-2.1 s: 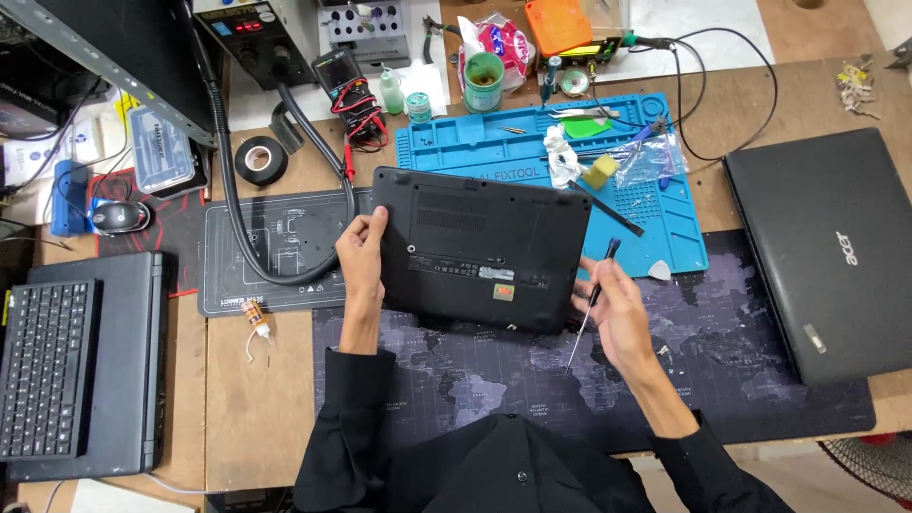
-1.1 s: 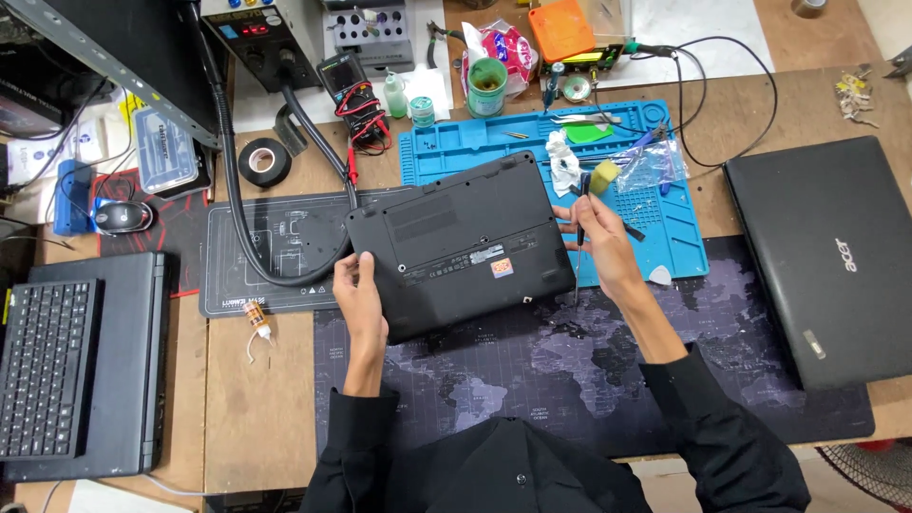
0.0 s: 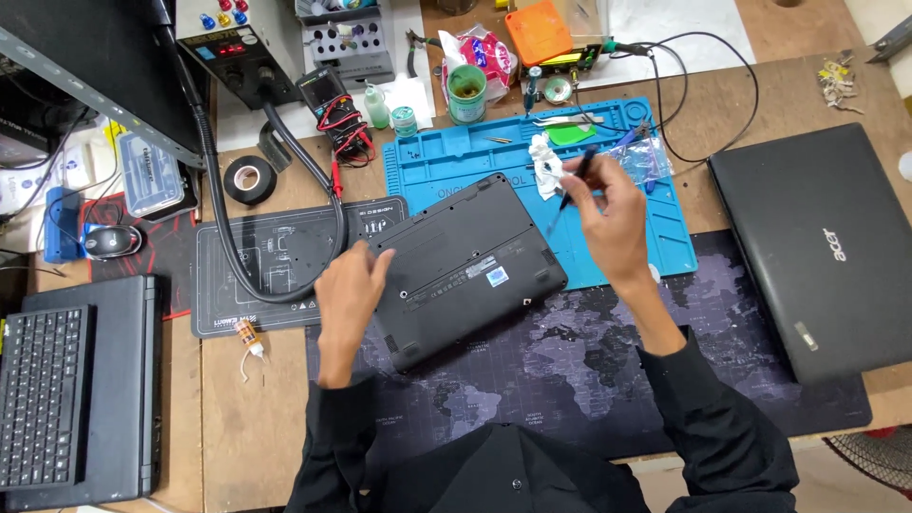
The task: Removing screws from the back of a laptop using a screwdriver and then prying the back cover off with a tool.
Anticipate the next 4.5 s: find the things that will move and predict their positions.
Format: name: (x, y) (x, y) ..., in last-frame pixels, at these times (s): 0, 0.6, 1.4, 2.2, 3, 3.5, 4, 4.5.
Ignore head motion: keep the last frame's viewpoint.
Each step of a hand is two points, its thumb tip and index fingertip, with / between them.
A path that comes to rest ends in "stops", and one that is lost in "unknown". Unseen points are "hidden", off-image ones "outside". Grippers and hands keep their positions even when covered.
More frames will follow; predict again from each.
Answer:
black and blue precision screwdriver: (569, 192) (566, 192) (557, 193) (552, 186) (550, 183) (542, 194) (537, 193) (512, 182)
left hand: (389, 251)/(372, 275) (525, 206)/(528, 192) (545, 207)/(564, 197) (542, 201)/(561, 193) (545, 194)/(542, 193) (545, 199)/(537, 199) (560, 214)/(545, 190) (528, 190)/(528, 188)
right hand: (567, 174)/(564, 166) (577, 180)/(608, 160) (542, 192)/(574, 176) (547, 179)/(568, 174) (541, 185)/(553, 168) (525, 194)/(543, 179) (541, 187)/(554, 178) (553, 182)/(564, 149)

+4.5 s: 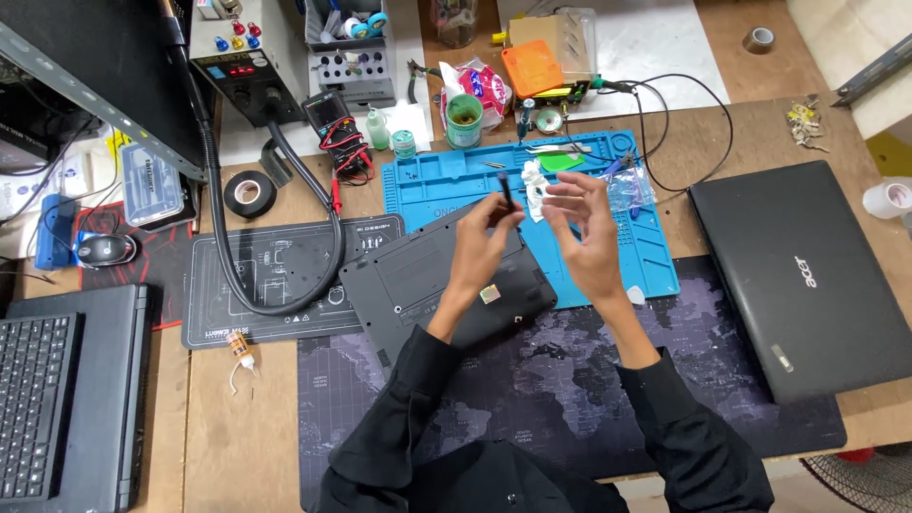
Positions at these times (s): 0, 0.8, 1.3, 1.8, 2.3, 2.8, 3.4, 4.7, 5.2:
black and blue precision screwdriver: (509, 204) (408, 217) (343, 243) (344, 249) (420, 242) (461, 238) (478, 239) (472, 245) (468, 243)
left hand: (524, 212)/(524, 210) (405, 212)/(403, 208) (345, 238)/(341, 233) (346, 244)/(342, 240) (429, 243)/(430, 234) (459, 249)/(480, 239) (466, 254)/(488, 259) (478, 253)/(476, 258) (478, 250)/(485, 248)
right hand: (549, 204)/(559, 174) (491, 232)/(487, 225) (423, 184)/(422, 186) (421, 167)/(412, 165) (451, 199)/(440, 194) (466, 226)/(459, 195) (469, 242)/(472, 226) (464, 242)/(481, 231) (466, 235)/(466, 226)

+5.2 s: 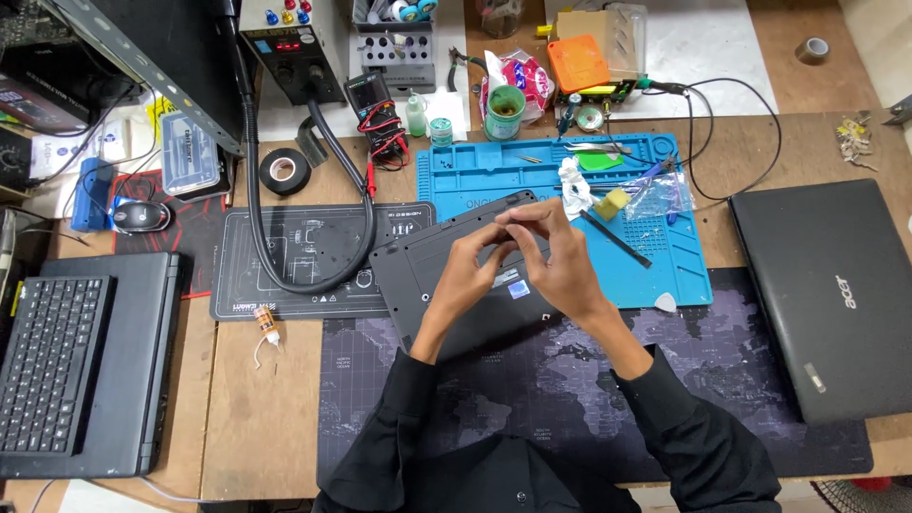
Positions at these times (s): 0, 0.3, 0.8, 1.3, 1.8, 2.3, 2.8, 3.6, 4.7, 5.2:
black and blue precision screwdriver: (509, 235) (504, 236) (505, 235) (504, 236) (503, 236) (504, 235) (502, 237) (482, 221) (448, 213) (482, 225)
left hand: (517, 244)/(525, 242) (510, 243)/(501, 247) (513, 244)/(512, 248) (515, 247)/(521, 243) (512, 243)/(503, 251) (512, 243)/(508, 250) (516, 245)/(510, 249) (491, 228)/(495, 217) (450, 212)/(452, 205) (485, 228)/(492, 219)
right hand: (508, 227)/(510, 218) (495, 239)/(509, 224) (504, 230)/(511, 223) (503, 234)/(516, 227) (495, 240)/(510, 227) (502, 233)/(516, 222) (503, 231)/(511, 223) (498, 243)/(513, 195) (513, 247)/(509, 229) (520, 240)/(514, 226)

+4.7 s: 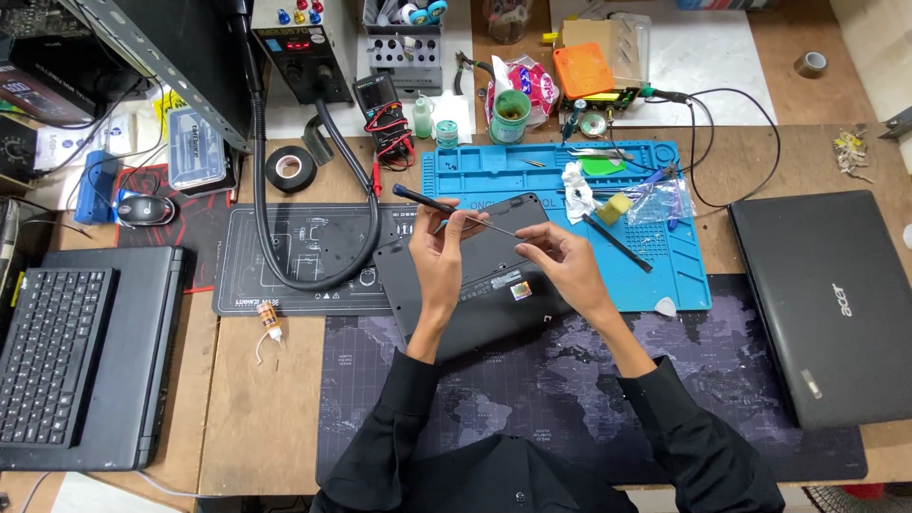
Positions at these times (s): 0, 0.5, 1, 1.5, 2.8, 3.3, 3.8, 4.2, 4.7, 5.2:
black and blue precision screwdriver: (456, 212) (489, 226) (522, 236) (512, 233) (563, 229) (519, 257) (527, 251) (529, 238) (536, 141) (470, 153)
left hand: (458, 212)/(460, 205) (491, 228)/(499, 220) (524, 249)/(523, 244) (517, 246)/(510, 246) (506, 253)/(510, 250) (504, 254)/(516, 239) (510, 250)/(517, 240) (475, 235)/(485, 232) (464, 232)/(475, 228) (462, 232)/(473, 228)
right hand: (518, 248)/(514, 231) (526, 242)/(519, 228) (522, 238)/(527, 215) (510, 240)/(508, 222) (562, 219)/(560, 209) (509, 265)/(511, 254) (518, 257)/(524, 251) (506, 245)/(514, 240) (511, 147)/(511, 145) (455, 159)/(453, 157)

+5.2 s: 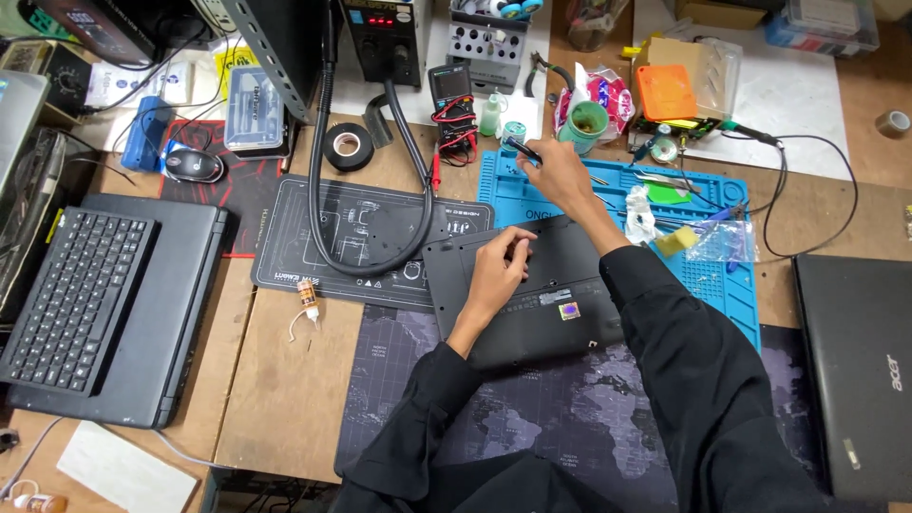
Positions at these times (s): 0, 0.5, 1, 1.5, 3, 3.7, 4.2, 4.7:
black laptop with stickers on its underside: (524, 296) (524, 296) (524, 296) (524, 288) (549, 286) (548, 285) (550, 286) (559, 292)
black and blue precision screwdriver: (539, 160) (572, 167) (645, 293) (655, 326) (690, 348) (702, 338) (704, 338) (714, 343)
left hand: (524, 242)/(536, 240) (522, 241)/(535, 239) (521, 235)/(531, 232) (546, 226)/(524, 223) (514, 207)/(494, 226) (502, 217)/(486, 242) (508, 220)/(490, 244) (529, 236)/(511, 248)
right hand: (522, 163)/(520, 161) (549, 156)/(554, 173) (616, 290)/(621, 289) (625, 324)/(640, 312) (650, 325)/(644, 300) (677, 300)/(665, 276) (680, 305)/(668, 281) (693, 310)/(679, 285)

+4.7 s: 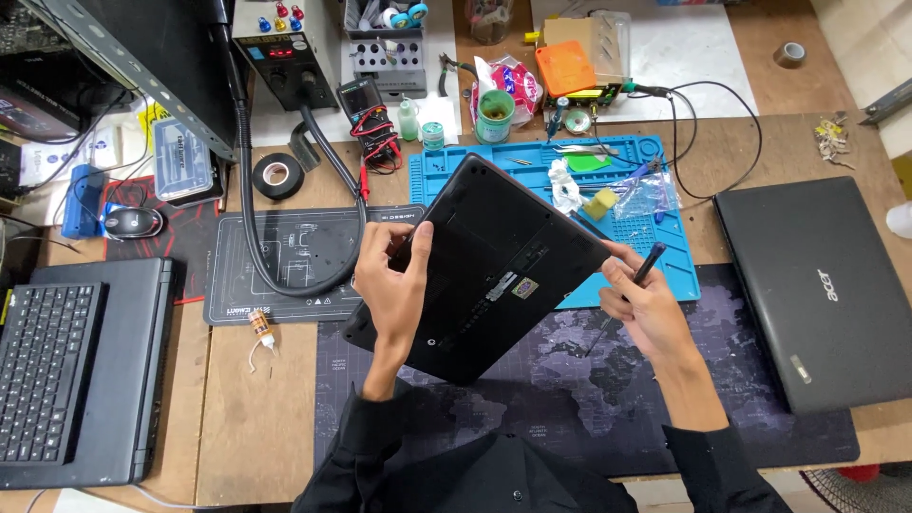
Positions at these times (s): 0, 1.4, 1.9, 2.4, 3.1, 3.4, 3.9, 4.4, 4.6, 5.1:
black laptop with stickers on its underside: (476, 269) (504, 300) (534, 320) stops
black and blue precision screwdriver: (631, 289) (624, 265) (583, 238) (584, 237) (475, 211) (447, 226) (441, 222) (427, 220) (433, 217) (437, 216)
left hand: (427, 222)/(418, 237) (431, 266)/(427, 282) (468, 295)/(452, 320) (474, 293)/(448, 322) (435, 246)/(431, 260) (417, 236)/(433, 222) (426, 238)/(442, 223) (464, 228)/(447, 213) (443, 225)/(445, 224) (459, 230)/(448, 221)
right hand: (607, 262)/(592, 241) (581, 246)/(582, 234) (559, 234)/(564, 240) (562, 235)/(568, 239) (476, 221)/(471, 202) (448, 223)/(461, 197) (430, 219)/(450, 202) (428, 212)/(434, 199) (423, 221)/(432, 201) (442, 212)/(448, 201)

